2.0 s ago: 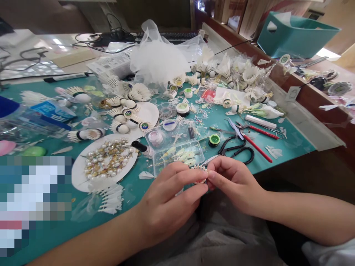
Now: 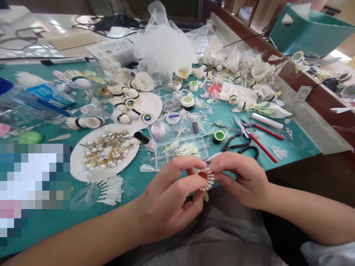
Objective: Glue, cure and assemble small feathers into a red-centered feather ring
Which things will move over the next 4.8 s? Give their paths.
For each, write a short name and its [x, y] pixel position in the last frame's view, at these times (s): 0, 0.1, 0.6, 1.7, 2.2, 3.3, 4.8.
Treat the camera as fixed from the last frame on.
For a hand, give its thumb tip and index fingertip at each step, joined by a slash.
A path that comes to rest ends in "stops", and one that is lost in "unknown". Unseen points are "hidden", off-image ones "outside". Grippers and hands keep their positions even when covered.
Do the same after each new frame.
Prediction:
trimmed shuttlecock ring with red center: [205, 180] [205, 179] [200, 184] [204, 184] [204, 184] [206, 189] [202, 190]
left hand: [198, 183]/[207, 187] [198, 181]/[204, 183] [197, 183]/[208, 181] [199, 187]/[219, 170] [202, 189]/[214, 174] [212, 196]/[217, 181] [208, 187]/[211, 192]
right hand: [215, 176]/[209, 175] [214, 177]/[212, 175] [211, 182]/[213, 181] [214, 183]/[219, 179] [214, 183]/[221, 178] [217, 184]/[222, 182] [213, 184]/[211, 186]

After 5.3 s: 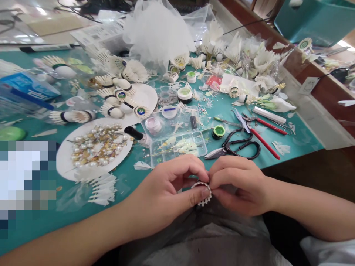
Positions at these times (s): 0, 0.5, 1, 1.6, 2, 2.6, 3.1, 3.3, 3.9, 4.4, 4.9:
trimmed shuttlecock ring with red center: [201, 194] [202, 199] [202, 195] [202, 196] [202, 196] [203, 199] [206, 192] [204, 191] [203, 187] [200, 187] [199, 187]
left hand: [209, 190]/[209, 190] [215, 198]/[210, 198] [213, 191]/[209, 191] [213, 192]/[208, 194] [212, 192]/[206, 194] [216, 196]/[210, 197] [216, 218]/[218, 190] [216, 213]/[218, 190] [215, 197]/[212, 195] [205, 197]/[201, 199] [203, 196]/[200, 199]
right hand: [216, 190]/[212, 198] [215, 193]/[217, 201] [216, 189]/[216, 194] [212, 189]/[217, 182] [214, 190]/[217, 171] [214, 195]/[216, 190] [214, 187]/[224, 173] [213, 186]/[223, 175] [214, 183]/[222, 178] [210, 185]/[215, 172] [215, 186]/[210, 181]

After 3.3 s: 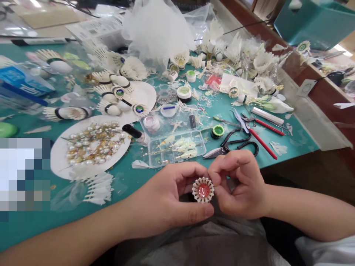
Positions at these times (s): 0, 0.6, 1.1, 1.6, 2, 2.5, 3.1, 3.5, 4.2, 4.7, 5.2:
trimmed shuttlecock ring with red center: [203, 190] [201, 186] [198, 186] [198, 186] [197, 185] [202, 183] [200, 181] [200, 181] [196, 177] [193, 174] [192, 175]
red-handled pliers: [257, 129] [257, 129] [257, 129] [257, 129] [257, 129] [257, 129] [257, 129] [257, 129] [262, 134] [265, 141] [232, 186]
left hand: [214, 212]/[216, 190] [214, 196]/[210, 194] [203, 196]/[199, 198] [201, 196]/[198, 198] [203, 193]/[199, 196] [213, 196]/[212, 189] [213, 196]/[210, 183] [211, 196]/[210, 181] [206, 186]/[205, 167] [206, 184]/[202, 164] [205, 184]/[200, 164]
right hand: [212, 186]/[222, 175] [212, 183]/[221, 177] [208, 184]/[214, 171] [214, 185]/[209, 180] [213, 190]/[203, 188] [219, 183]/[209, 180] [225, 147]/[229, 137] [223, 149]/[231, 138] [257, 138]/[256, 121] [271, 156]/[258, 117] [257, 199]/[231, 161]

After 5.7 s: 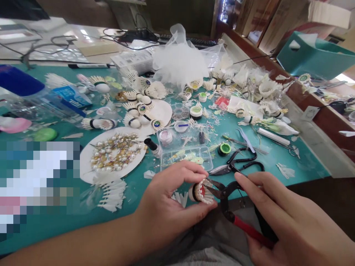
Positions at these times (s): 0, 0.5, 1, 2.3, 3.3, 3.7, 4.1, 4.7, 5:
trimmed shuttlecock ring with red center: [201, 192] [200, 190] [200, 189] [200, 189] [200, 189] [200, 189] [200, 189] [202, 187] [199, 178]
red-handled pliers: [236, 202] [231, 202] [231, 202] [230, 201] [230, 199] [230, 199] [229, 197] [257, 168] [264, 127]
left hand: [214, 202]/[207, 185] [213, 199]/[205, 185] [212, 196]/[206, 186] [212, 195]/[204, 184] [211, 195]/[205, 186] [211, 196]/[205, 186] [210, 195]/[206, 186] [213, 198]/[207, 181] [209, 188]/[209, 170]
right hand: [260, 219]/[234, 178] [253, 217]/[233, 179] [252, 217]/[231, 179] [254, 218]/[232, 177] [251, 218]/[232, 181] [251, 213]/[231, 179] [251, 213]/[230, 180] [255, 180]/[247, 144] [252, 138]/[268, 110]

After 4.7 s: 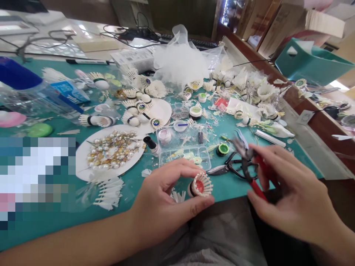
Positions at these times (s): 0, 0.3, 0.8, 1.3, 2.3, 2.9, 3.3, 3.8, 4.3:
trimmed shuttlecock ring with red center: [200, 186] [198, 176] [198, 172] [205, 184] [206, 183] [200, 172] [198, 176] [199, 176] [200, 180]
red-handled pliers: [254, 168] [261, 129] [263, 126] [260, 127] [257, 126] [254, 127] stops
left hand: [211, 197]/[205, 180] [207, 187]/[207, 169] [209, 183]/[207, 164] [213, 196]/[209, 179] [213, 195]/[206, 182] [213, 181]/[200, 160] [213, 183]/[200, 168] [212, 183]/[201, 169] [212, 187]/[204, 175]
right hand: [252, 180]/[245, 145] [250, 140]/[265, 112] [251, 136]/[270, 112] [251, 135]/[266, 112] [249, 136]/[262, 113] [246, 136]/[259, 114] stops

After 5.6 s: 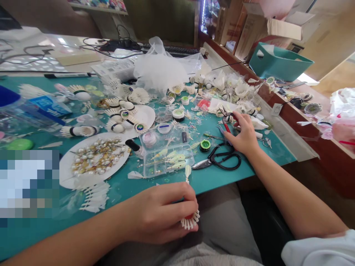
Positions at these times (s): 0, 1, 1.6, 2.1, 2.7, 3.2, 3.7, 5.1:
trimmed shuttlecock ring with red center: [190, 217] [194, 196] [195, 186] [196, 182] [204, 181] stops
left hand: [192, 224]/[204, 220] [193, 199]/[201, 197] [194, 188]/[201, 186] [198, 187]/[197, 183] [195, 189]/[198, 179] [184, 173]/[189, 169] [136, 171]/[147, 169] [148, 166]/[153, 169]

